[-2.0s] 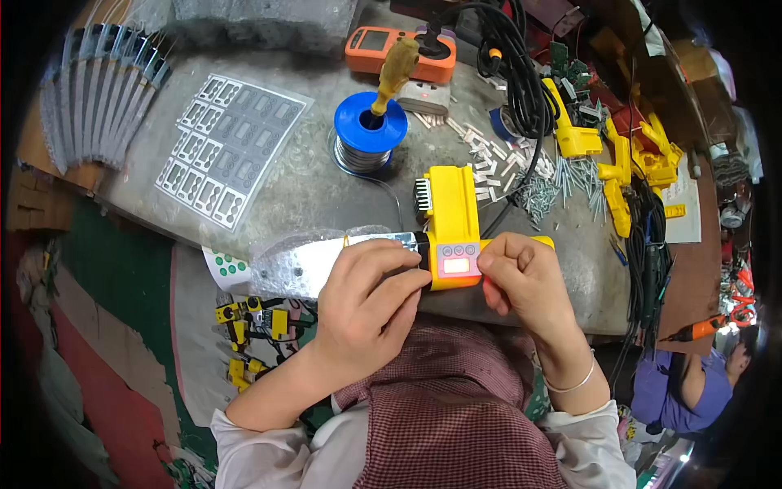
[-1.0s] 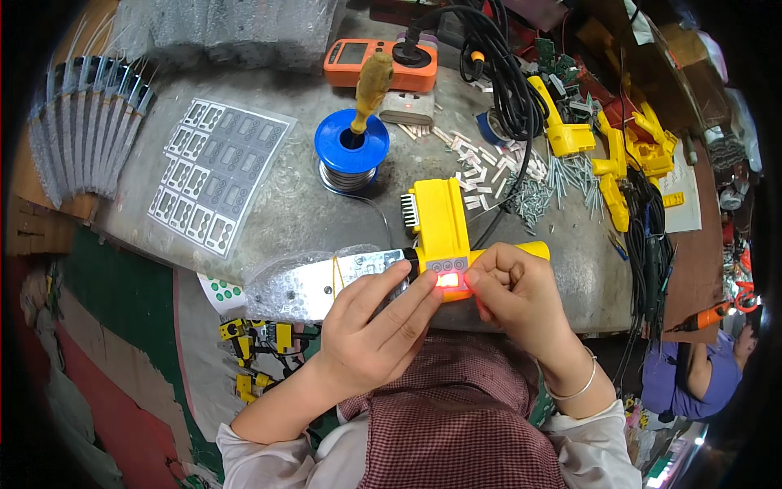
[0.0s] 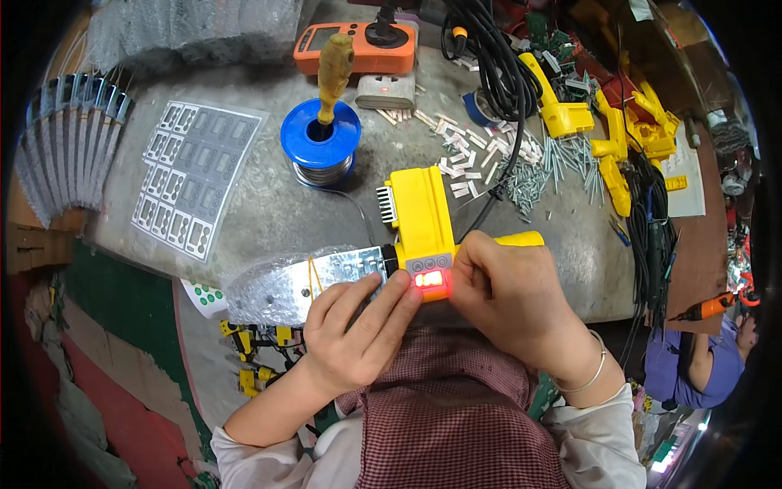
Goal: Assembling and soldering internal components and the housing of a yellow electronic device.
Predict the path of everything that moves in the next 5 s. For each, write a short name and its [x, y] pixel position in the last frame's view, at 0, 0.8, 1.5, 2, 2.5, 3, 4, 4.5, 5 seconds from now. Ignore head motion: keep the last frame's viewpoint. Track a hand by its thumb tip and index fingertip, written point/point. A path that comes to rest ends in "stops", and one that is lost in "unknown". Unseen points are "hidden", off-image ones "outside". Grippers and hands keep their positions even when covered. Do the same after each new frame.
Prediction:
yellow pipe welder with lit display: [424, 252] [423, 252] [419, 251] [419, 248] [418, 252] [424, 284] hidden hidden hidden
black power cord with plug: [501, 64] [501, 64] [501, 64] [501, 64] [501, 64] [485, 103] hidden hidden hidden
left hand: [389, 319]/[411, 289] [389, 318]/[406, 285] [395, 310]/[412, 268] [400, 304]/[416, 263] [390, 315]/[381, 249] [364, 333]/[356, 285] [443, 334]/[472, 311] [494, 352]/[508, 322] [502, 349]/[507, 322]
right hand: [451, 274]/[471, 275] [444, 260]/[468, 247] [441, 259]/[471, 249] [439, 260]/[468, 248] [428, 79]/[431, 65] [407, 24]/[402, 4] [600, 214]/[601, 195] [543, 290]/[543, 280] [509, 304]/[499, 295]

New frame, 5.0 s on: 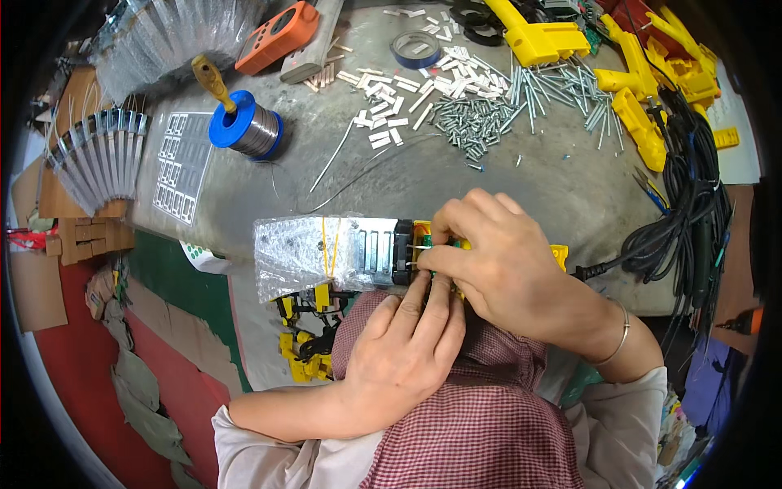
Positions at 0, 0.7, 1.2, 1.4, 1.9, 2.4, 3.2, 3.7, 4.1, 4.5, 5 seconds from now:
yellow housing cover half: [541, 40] [541, 40] [541, 40] [541, 40] [541, 40] [541, 40] [541, 40] [541, 40] [541, 40] [541, 48] [593, 196]
bundled black power cord: [660, 244] [660, 244] [660, 244] [660, 244] [660, 244] [660, 244] [666, 235] [663, 238] [666, 237] [649, 257] [649, 257]
left hand: [446, 328]/[453, 295] [444, 327]/[448, 290] [438, 327]/[451, 291] [440, 324]/[451, 289] [442, 325]/[446, 289] [439, 324]/[445, 289] [428, 318]/[449, 283] [456, 320]/[498, 268] [463, 314]/[503, 272] [472, 320]/[512, 275] [469, 317]/[507, 269]
right hand: [450, 273]/[431, 259] [453, 273]/[439, 257] [455, 272]/[440, 254] [456, 274]/[442, 254] [450, 256]/[444, 244] [450, 277]/[431, 256] [599, 289]/[610, 264] [567, 285]/[572, 265] [568, 287]/[572, 272] [569, 48]/[546, 20] [623, 192]/[619, 162]

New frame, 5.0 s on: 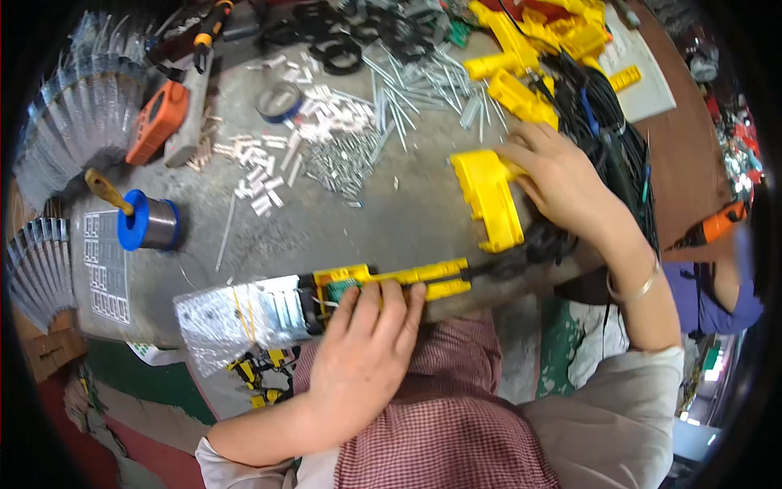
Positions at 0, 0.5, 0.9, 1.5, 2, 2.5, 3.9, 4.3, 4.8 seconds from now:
yellow pipe welder body with bubble-wrapped plate: [342, 293] [342, 289] [345, 288] [333, 295] [326, 302] [318, 294] [340, 290] [346, 274] [338, 284]
yellow housing cover half: [486, 189] [581, 220] [537, 248] [390, 277] [372, 308] [333, 320] [357, 307] [358, 294] [348, 293]
left hand: [396, 340]/[416, 288] [392, 332]/[419, 283] [401, 331]/[419, 281] [368, 377]/[364, 340] [349, 376]/[341, 336] [347, 360]/[337, 321] [343, 265]/[334, 244] [334, 254]/[331, 242] [356, 220]/[363, 206]
right hand: [518, 174]/[506, 148] [530, 270]/[504, 202] [480, 270]/[483, 207] [434, 268]/[424, 223] [424, 293]/[401, 257] [390, 327]/[370, 289] [405, 207]/[428, 229] [387, 222]/[416, 239] [404, 190]/[402, 176]

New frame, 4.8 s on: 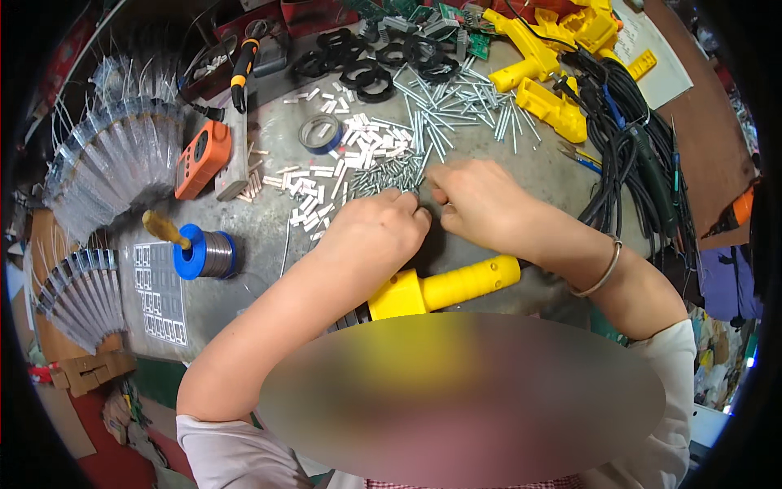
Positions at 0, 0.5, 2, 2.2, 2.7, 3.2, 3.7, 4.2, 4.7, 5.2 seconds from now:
yellow pipe welder body with bubble-wrapped plate: [391, 300] [391, 300] [391, 300] [391, 300] [391, 300] [391, 300] [391, 300] [383, 298] [369, 294] [450, 338]
yellow housing cover half: [401, 297] [401, 297] [401, 297] [401, 297] [401, 297] [401, 297] [401, 297] [391, 301] [415, 312] [455, 349]
long silver screw: hidden hidden hidden hidden hidden hidden hidden [496, 213] [539, 232] [485, 281]
long silver screw: hidden hidden hidden hidden hidden hidden hidden [525, 196] [573, 219] [506, 263]
left hand: [405, 238]/[410, 224] [383, 282]/[391, 268] [408, 402]/[407, 389] [406, 402]/[405, 390] [414, 245]/[415, 237] [409, 197]/[421, 189] [428, 375]/[429, 356] [430, 388]/[433, 366] [479, 292]/[481, 256] [489, 296]/[492, 266]
right hand: [447, 206]/[444, 193] [423, 194]/[415, 187] [516, 292]/[511, 286] [517, 288]/[510, 282] [505, 209]/[505, 200] [444, 142]/[453, 130] [447, 151]/[464, 142] [526, 235]/[527, 221] [568, 257]/[572, 239] [513, 297]/[512, 279]

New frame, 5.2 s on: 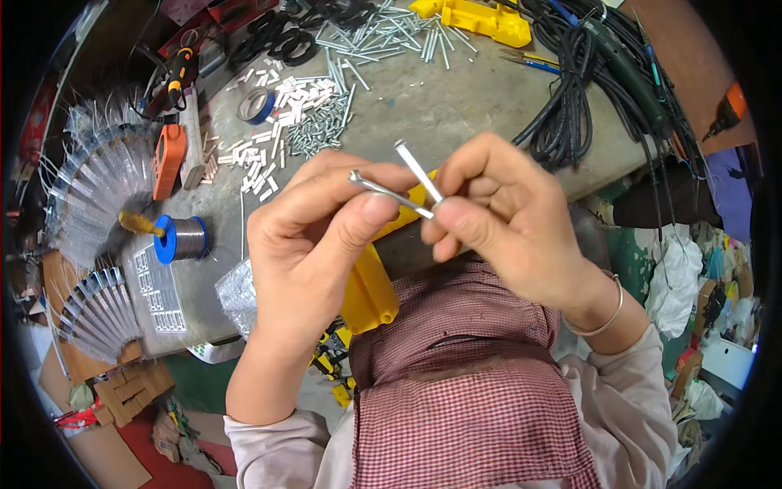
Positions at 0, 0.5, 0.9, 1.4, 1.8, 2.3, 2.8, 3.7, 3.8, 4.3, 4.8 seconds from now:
yellow pipe welder body with bubble-wrapped plate: [354, 263] [347, 245] [363, 262] [352, 246] [351, 245] [370, 238] [315, 255] [353, 250] [359, 250] [349, 246] [344, 241]
yellow housing cover half: [364, 275] [356, 260] [367, 274] [358, 261] [356, 261] [376, 258] [388, 252] [356, 248] [360, 247] [351, 244] [346, 235]
dark green electric screwdriver: [633, 76] [633, 76] [633, 76] [633, 76] [633, 76] [633, 76] [610, 61] [480, 131] [480, 139] [518, 168] [489, 125]
long silver screw: [419, 171] [387, 246] [394, 240] [385, 230] hidden hidden hidden hidden hidden hidden hidden
left hand: [389, 208]/[393, 176] [342, 196]/[357, 160] [380, 218]/[402, 185] [339, 185]/[363, 166] [346, 183]/[359, 170] [388, 214]/[385, 176] [418, 243]/[409, 203] [445, 235]/[433, 200] [449, 235]/[437, 199] [443, 226]/[430, 192] [427, 283]/[434, 225]
right hand: [436, 209]/[435, 190] [428, 255]/[413, 243] [433, 244]/[420, 234] [417, 219]/[413, 213] [397, 292]/[374, 261] [531, 325]/[531, 307] [619, 95]/[625, 53] [574, 205]/[487, 62] [604, 244]/[482, 68] [617, 328]/[547, 103] [650, 192]/[479, 9]

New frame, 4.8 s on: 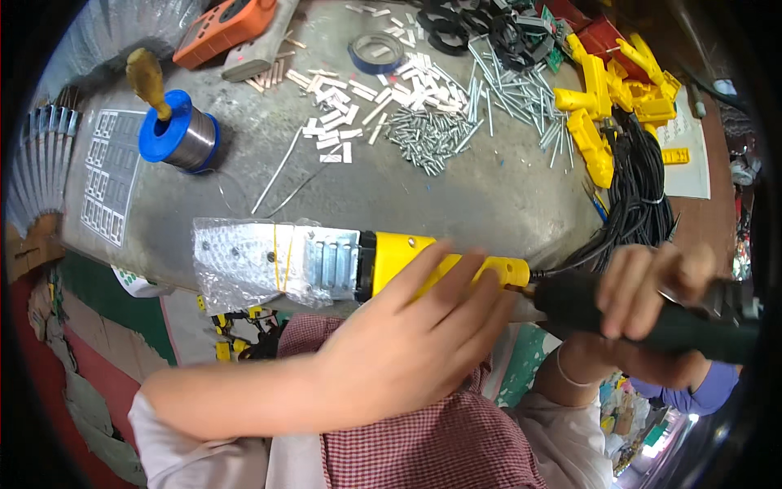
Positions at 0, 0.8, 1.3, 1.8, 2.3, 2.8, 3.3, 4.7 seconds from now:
yellow pipe welder body with bubble-wrapped plate: [391, 263] [418, 228] [417, 219] [421, 214] [424, 215] [401, 273] [388, 277] [398, 278]
yellow housing cover half: [401, 262] [431, 226] [427, 219] [431, 215] [435, 217] [414, 285] [401, 290] [410, 288]
dark green electric screwdriver: [635, 315] [559, 232] [399, 453] [548, 435] [507, 416] [617, 253] [573, 243] [575, 246]
left hand: [465, 349]/[501, 308] [430, 319]/[455, 286] [427, 296]/[437, 281] [424, 309]/[453, 270] [437, 303]/[454, 279] [377, 331]/[355, 245] [369, 325]/[361, 249] [370, 328]/[374, 254]

